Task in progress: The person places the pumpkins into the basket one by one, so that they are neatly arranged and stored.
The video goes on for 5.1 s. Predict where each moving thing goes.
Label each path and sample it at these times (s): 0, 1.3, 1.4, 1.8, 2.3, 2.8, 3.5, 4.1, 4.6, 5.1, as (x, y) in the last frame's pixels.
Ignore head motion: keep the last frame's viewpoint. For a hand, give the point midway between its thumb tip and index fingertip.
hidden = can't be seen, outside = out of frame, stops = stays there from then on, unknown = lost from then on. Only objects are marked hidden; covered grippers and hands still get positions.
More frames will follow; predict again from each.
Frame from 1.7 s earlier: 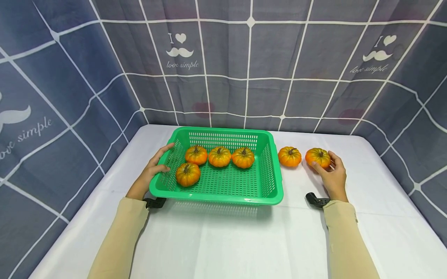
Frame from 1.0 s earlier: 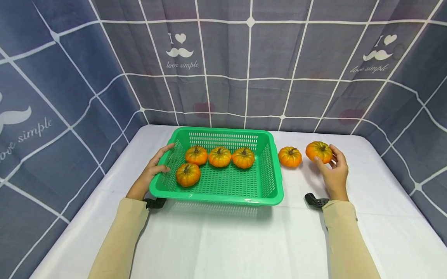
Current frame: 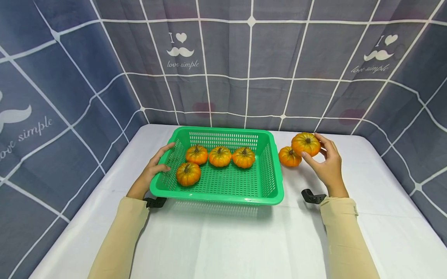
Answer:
small orange pumpkin: (306, 145) (288, 147) (286, 147) (279, 149) (267, 152) (255, 156) (240, 160) (232, 167) (229, 171) (223, 175)
right hand: (309, 144) (292, 147) (290, 148) (281, 150) (268, 152) (256, 156) (239, 159) (230, 166) (227, 171) (221, 173)

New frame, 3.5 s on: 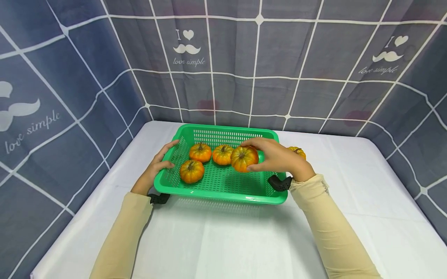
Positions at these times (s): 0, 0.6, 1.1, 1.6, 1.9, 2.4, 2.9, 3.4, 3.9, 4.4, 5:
small orange pumpkin: (244, 159) (236, 166) (233, 170) (227, 174) (224, 176) (220, 175) (216, 173) stops
right hand: (243, 158) (234, 165) (231, 169) (225, 172) (222, 174) (219, 174) (215, 172) (221, 166) (223, 161) (230, 151) (246, 136)

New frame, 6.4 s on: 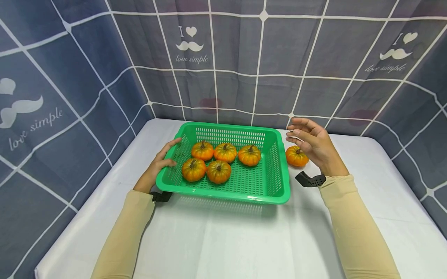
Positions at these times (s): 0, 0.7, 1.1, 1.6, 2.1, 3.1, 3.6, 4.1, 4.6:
small orange pumpkin: (297, 157) (297, 157) (297, 157) (297, 157) (297, 157) (299, 156) (301, 155) (303, 152) (306, 149)
right hand: (293, 125) (309, 134) (312, 141) (313, 149) (310, 153) (302, 157) (305, 155) (308, 153) (311, 152)

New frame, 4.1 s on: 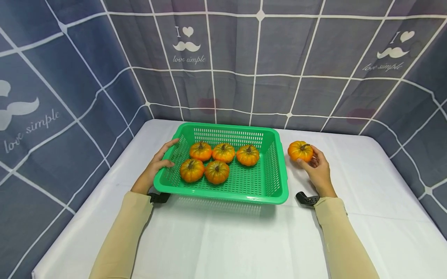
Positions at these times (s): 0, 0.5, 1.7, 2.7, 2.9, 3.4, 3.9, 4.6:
small orange pumpkin: (300, 152) (303, 149) (302, 139) (277, 147) (272, 149) (261, 159) (254, 169) (250, 175)
right hand: (307, 152) (309, 151) (308, 143) (283, 149) (278, 152) (265, 159) (258, 167) (251, 174)

